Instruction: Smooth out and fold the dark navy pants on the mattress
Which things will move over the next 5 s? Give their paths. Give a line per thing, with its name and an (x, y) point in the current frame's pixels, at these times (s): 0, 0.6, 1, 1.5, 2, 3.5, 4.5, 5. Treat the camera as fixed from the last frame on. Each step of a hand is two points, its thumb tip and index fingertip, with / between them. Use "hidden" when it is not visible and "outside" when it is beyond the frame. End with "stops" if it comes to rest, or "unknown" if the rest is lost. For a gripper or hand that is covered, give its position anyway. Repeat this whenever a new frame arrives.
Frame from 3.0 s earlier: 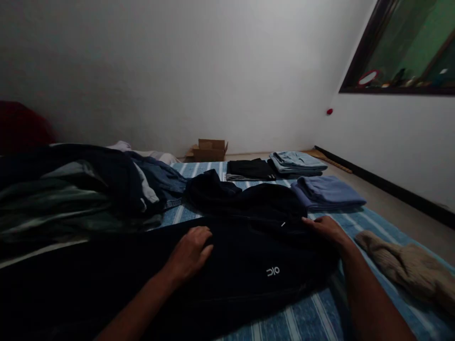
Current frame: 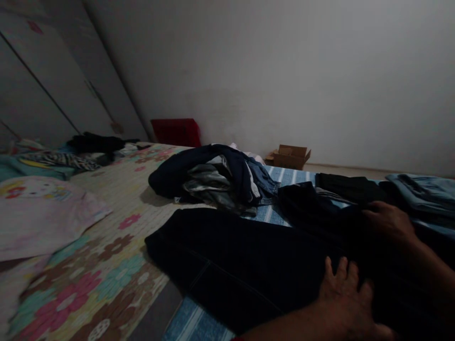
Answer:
left hand: (405, 338)/(371, 280) (406, 339)/(371, 280) (362, 303)/(343, 257) (310, 276)/(298, 250) (264, 264)/(256, 241) (279, 272)/(272, 249) (402, 303)/(396, 283) (435, 331)/(405, 285)
right hand: (365, 208)/(366, 205) (348, 220)/(359, 205) (336, 242)/(330, 232) (324, 264)/(325, 247) (323, 268)/(326, 248) (351, 303)/(356, 276) outside outside

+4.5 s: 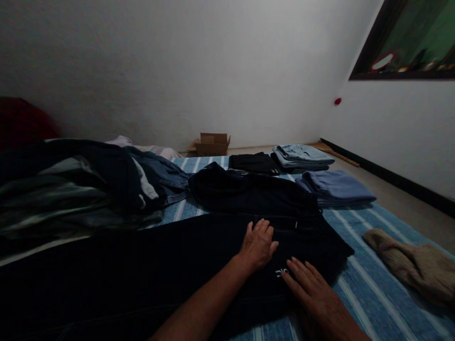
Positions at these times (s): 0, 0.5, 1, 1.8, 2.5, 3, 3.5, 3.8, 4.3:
dark navy pants: (206, 263) (206, 263) (206, 263) (206, 263) (206, 263) (206, 263) (206, 263) (206, 263) (214, 250)
left hand: (277, 243)/(275, 231) (290, 250)/(280, 229) (304, 258)/(297, 236) (307, 267)/(300, 239) (309, 269)/(292, 239) (311, 273)/(299, 230) (286, 245)/(286, 239) (242, 193)/(248, 181) (229, 176)/(228, 175)
right hand: (302, 297)/(281, 275) (306, 287)/(291, 288) (317, 285)/(300, 272) (293, 247)/(285, 245) (299, 240)/(297, 242) (267, 223)/(271, 230) (278, 214)/(278, 218) (276, 215)/(275, 219) (275, 215)/(274, 219)

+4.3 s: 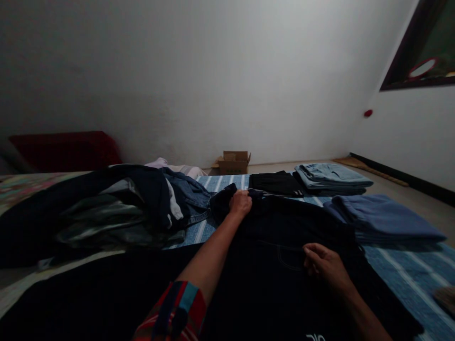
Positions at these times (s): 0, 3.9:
dark navy pants: (235, 282) (244, 306)
left hand: (252, 196)/(250, 195) outside

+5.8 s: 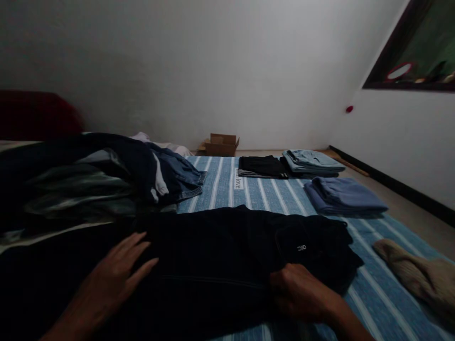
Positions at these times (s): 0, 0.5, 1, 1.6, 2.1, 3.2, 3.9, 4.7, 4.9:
dark navy pants: (210, 270) (217, 253) (212, 254) (216, 249) (217, 248) (217, 258) (218, 272) (221, 276) (220, 277)
left hand: (149, 263)/(149, 247) (169, 268)/(183, 258) (292, 299)/(298, 293) (330, 261)/(324, 255) (332, 265)/(327, 266) (292, 287)/(299, 286) (268, 305)/(271, 300) (238, 318)/(243, 311) (206, 326)/(219, 303)
right hand: (285, 299)/(283, 303) (335, 246)/(330, 249) (346, 248)/(344, 242) (342, 244)/(341, 247) (346, 245)/(343, 239) (358, 261)/(341, 246) (351, 287)/(332, 270) (302, 317)/(279, 300) (301, 326)/(281, 300)

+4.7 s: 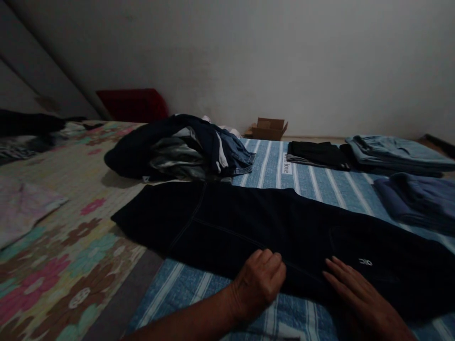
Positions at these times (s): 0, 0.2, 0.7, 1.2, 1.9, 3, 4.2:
left hand: (281, 273)/(285, 271) (255, 266)/(265, 256) (235, 263)/(242, 262) (217, 261)/(227, 257) (184, 255)/(196, 251) (175, 264)/(183, 268) (193, 244)/(186, 219)
right hand: (347, 301)/(322, 276) (344, 307)/(326, 277) (296, 286)/(276, 270) (294, 291)/(277, 277) (272, 293)/(260, 277) (270, 282)/(260, 277) (271, 281)/(260, 273)

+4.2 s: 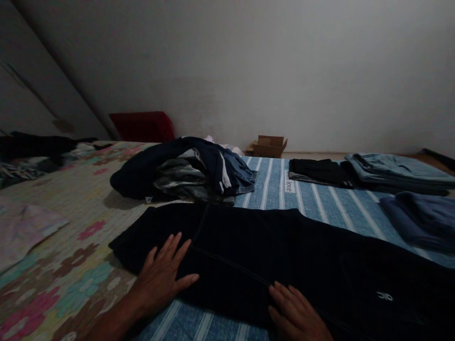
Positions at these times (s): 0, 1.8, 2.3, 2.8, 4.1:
dark navy pants: (270, 262) (270, 262) (276, 241) (279, 231) (271, 237)
left hand: (195, 273)/(190, 242) (270, 236)/(263, 217) (299, 204)/(292, 204) (300, 205)/(295, 204) (294, 202)/(296, 201)
right hand: (284, 323)/(270, 310) (255, 299)/(256, 292) unknown

